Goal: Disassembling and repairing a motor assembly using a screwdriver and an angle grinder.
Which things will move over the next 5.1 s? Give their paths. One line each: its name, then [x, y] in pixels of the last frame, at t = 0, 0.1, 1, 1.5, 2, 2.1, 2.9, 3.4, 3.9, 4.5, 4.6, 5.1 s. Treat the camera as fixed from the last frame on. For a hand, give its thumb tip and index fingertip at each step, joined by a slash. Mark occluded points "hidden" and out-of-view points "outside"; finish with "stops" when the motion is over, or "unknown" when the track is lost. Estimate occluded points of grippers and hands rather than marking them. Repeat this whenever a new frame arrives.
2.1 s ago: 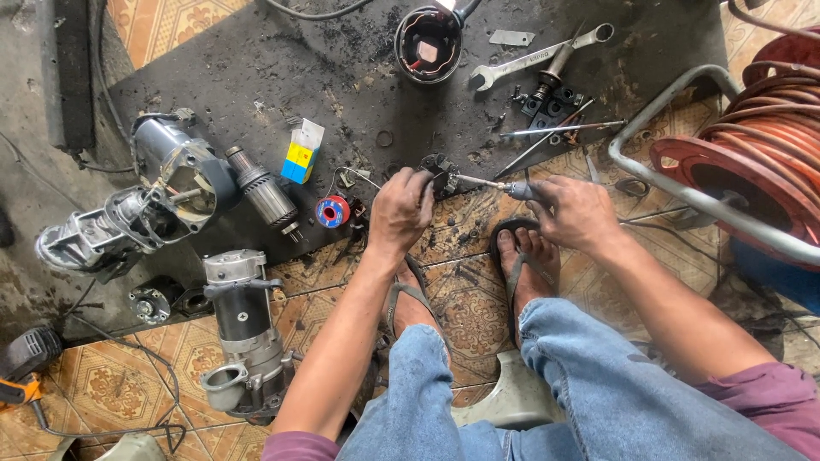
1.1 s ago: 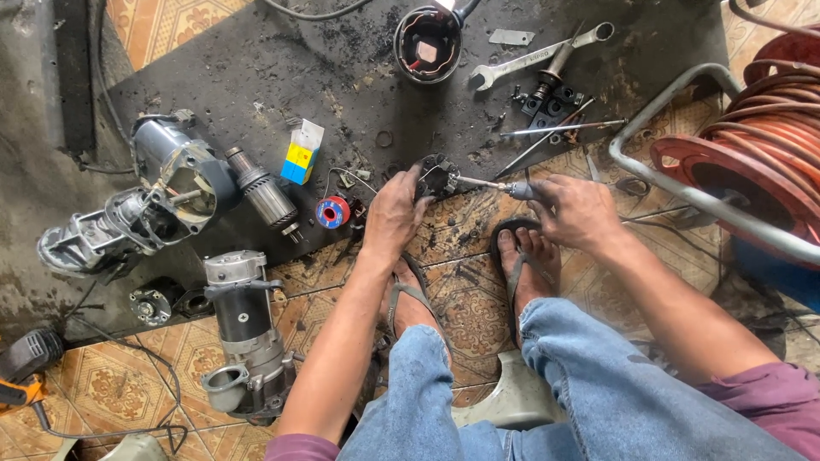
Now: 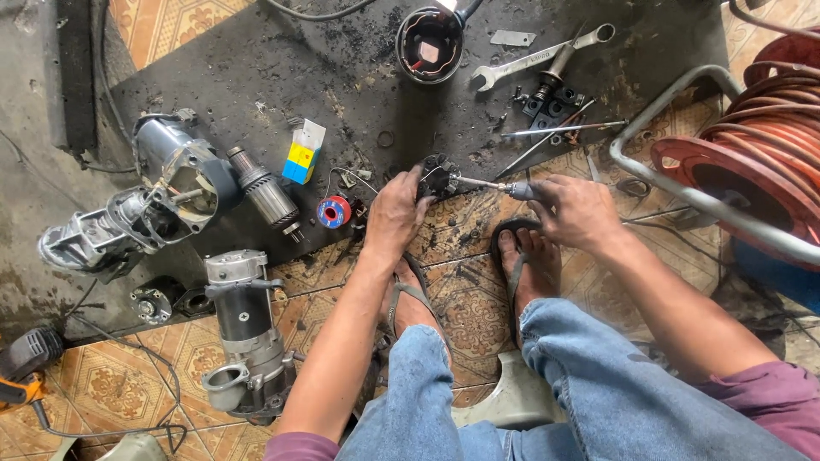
soldering iron: [523, 191] [522, 190] [522, 189] [522, 189] [523, 190] [523, 190] [523, 189] [524, 192] [529, 194] [555, 198] stops
solder wire from red spool: [372, 186] [373, 186] [371, 186] [371, 186] [372, 187] [372, 187] [372, 187] [372, 188] [370, 187] [364, 172] [364, 171] [357, 174]
left hand: [433, 200]/[421, 168] [432, 202]/[419, 168] [433, 201]/[419, 168] [432, 201]/[421, 167] [433, 202]/[421, 167] [433, 202]/[421, 168] [434, 201]/[421, 167] [435, 202]/[422, 168] [435, 204]/[419, 166] [428, 182]/[428, 168] [423, 182]/[427, 165] [416, 181]/[416, 169]
right hand: [535, 203]/[532, 188] [535, 204]/[533, 188] [537, 204]/[534, 187] [537, 203]/[534, 188] [538, 205]/[539, 192] [536, 204]/[540, 193] [538, 206]/[538, 189] [538, 206]/[535, 188] [543, 209]/[541, 191] [572, 216]/[568, 201] [571, 215]/[568, 199] [573, 213]/[572, 194]

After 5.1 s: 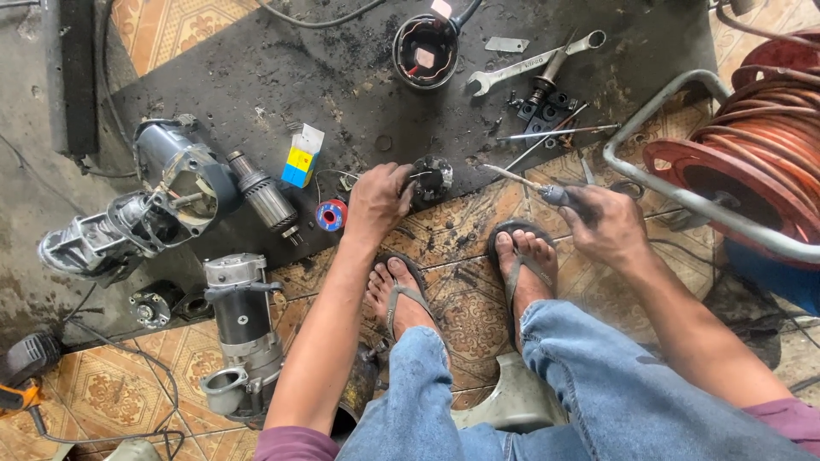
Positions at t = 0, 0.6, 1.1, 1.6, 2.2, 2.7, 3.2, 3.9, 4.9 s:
soldering iron: [553, 195] [558, 194] [558, 192] [540, 204] [514, 191] [511, 194] stops
solder wire from red spool: [354, 177] [367, 186] [361, 177] [368, 187] [368, 182] [369, 184] [371, 185] [372, 185] [364, 184]
left hand: [412, 183]/[411, 171] [430, 201]/[424, 181] [419, 186]/[418, 177] [422, 195]/[419, 180] [419, 186]/[417, 179] [423, 189]/[420, 184] [424, 188]/[421, 184] [430, 191]/[425, 188] [415, 182]/[410, 184]
right hand: [568, 212]/[566, 193] [572, 211]/[570, 193] [571, 209]/[570, 192] [554, 221]/[551, 204] [528, 206]/[524, 189] [525, 212]/[522, 201] [526, 214]/[522, 202] [525, 219]/[524, 203] [524, 217]/[522, 195]

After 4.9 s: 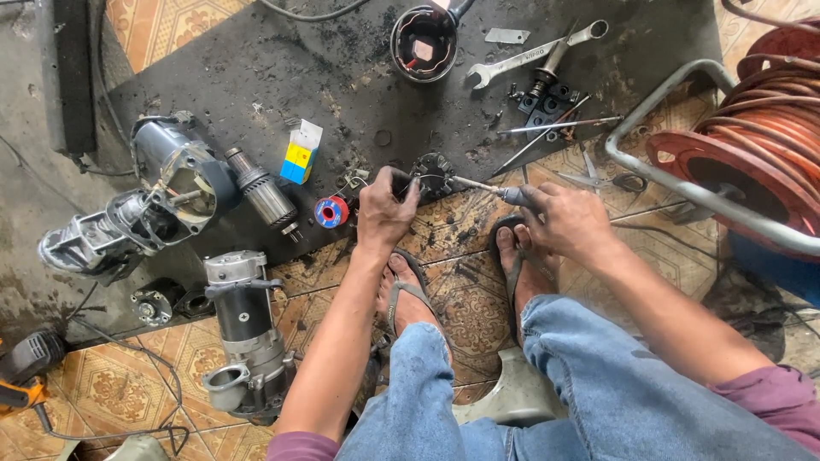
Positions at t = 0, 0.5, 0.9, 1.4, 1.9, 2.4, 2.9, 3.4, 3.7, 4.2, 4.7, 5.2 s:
solder wire from red spool: [364, 183] [368, 185] [367, 184] [368, 183] [368, 183] [371, 184] [371, 181] [370, 180] [368, 180] [346, 180] [353, 193] [363, 189]
right hand: [525, 215]/[523, 193] [527, 213]/[525, 196] [526, 212]/[525, 193] [525, 203]/[524, 183] stops

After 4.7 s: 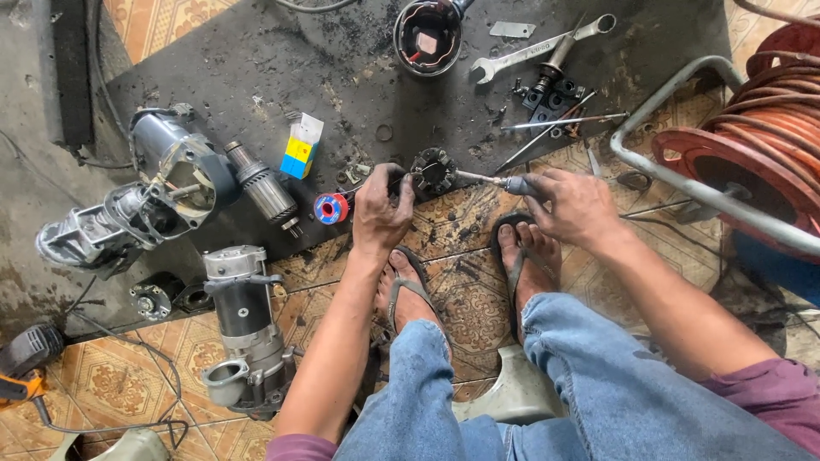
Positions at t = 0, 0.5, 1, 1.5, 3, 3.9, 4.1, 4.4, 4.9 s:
solder wire from red spool: [354, 191] [364, 187] [368, 184] [370, 184] [372, 183] [370, 184] [363, 183] hidden hidden
left hand: [406, 177]/[404, 173] [423, 178]/[421, 175] [429, 181]/[425, 177] [428, 181]/[424, 178] [432, 182]/[427, 180] [427, 175]/[422, 173] [418, 176]/[415, 141] [423, 199]/[417, 155] [416, 194]/[417, 162]

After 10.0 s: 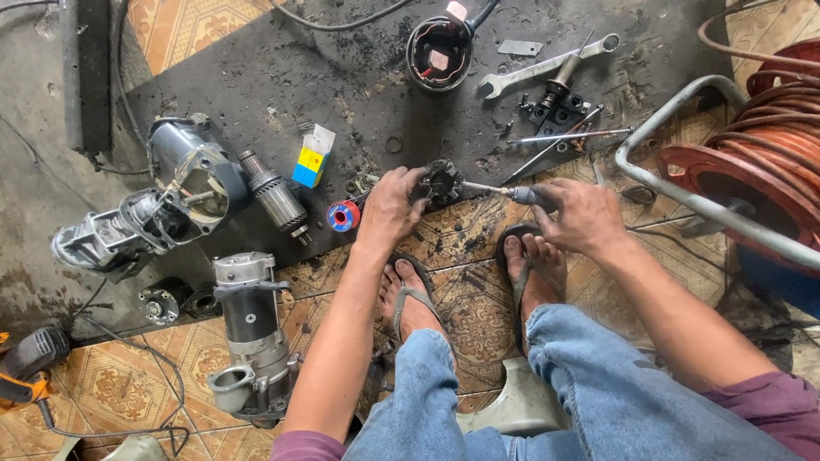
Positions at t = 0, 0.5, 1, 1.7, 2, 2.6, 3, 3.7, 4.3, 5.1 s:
soldering iron: [525, 195] [524, 194] [525, 196] [526, 196] [526, 194] [525, 194] [525, 195] [649, 231] outside [767, 312]
round black brush holder: [441, 182] [440, 182] [440, 184] [440, 182] [441, 182] [439, 181] [438, 182] [446, 206] stops
left hand: [422, 204]/[427, 173] [423, 203]/[426, 173] [424, 203]/[425, 174] [424, 204]/[425, 173] [424, 204]/[425, 174] [421, 203]/[424, 172] [423, 201]/[421, 163] [341, 183]/[292, 124] [280, 268]/[245, 230] [161, 382]/[122, 335]
right hand: [538, 206]/[537, 192] [537, 207]/[537, 190] [538, 208]/[536, 192] [540, 210]/[541, 193] [538, 207]/[539, 192] [538, 209]/[538, 191] [538, 207]/[536, 191] [642, 265]/[658, 239] outside outside

